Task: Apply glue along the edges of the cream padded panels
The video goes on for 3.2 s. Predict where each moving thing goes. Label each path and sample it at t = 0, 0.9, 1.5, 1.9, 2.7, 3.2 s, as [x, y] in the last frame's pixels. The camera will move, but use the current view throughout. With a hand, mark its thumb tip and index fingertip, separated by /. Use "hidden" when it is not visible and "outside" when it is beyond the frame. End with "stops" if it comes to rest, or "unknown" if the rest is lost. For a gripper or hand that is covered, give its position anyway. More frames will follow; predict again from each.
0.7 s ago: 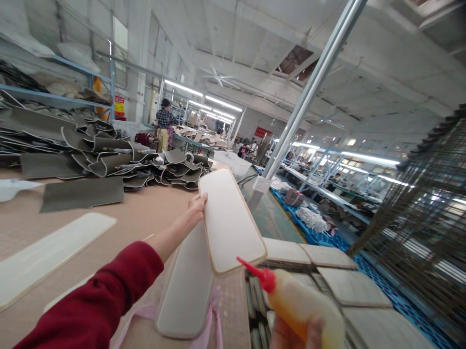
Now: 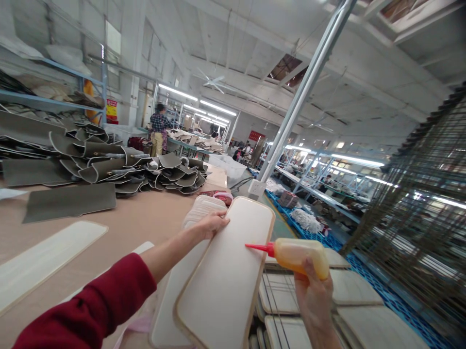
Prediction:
glue squeeze bottle with red nozzle: [297, 256] [318, 259] [347, 302] [333, 275] [295, 293] [347, 341]
cream padded panel: [227, 269] [227, 273] [232, 254] [236, 253] [241, 263] [272, 277]
left hand: [232, 222]/[237, 215] [244, 226]/[246, 218] [235, 213]/[236, 209] [239, 213]/[239, 208] [255, 225]/[259, 218] [289, 248]/[284, 236]
right hand: [306, 259]/[311, 249] [323, 265]/[333, 260] [365, 299]/[358, 287] [346, 271]/[347, 261] [313, 293]/[321, 282] outside/[392, 348]

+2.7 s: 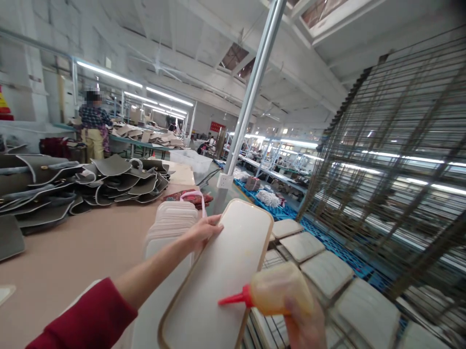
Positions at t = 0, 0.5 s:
glue squeeze bottle with red nozzle: [277, 290] [324, 317]
cream padded panel: [221, 276] [253, 277]
left hand: [229, 230]/[232, 218] [264, 243]/[257, 229]
right hand: [293, 287]/[295, 268] [355, 324]/[352, 305]

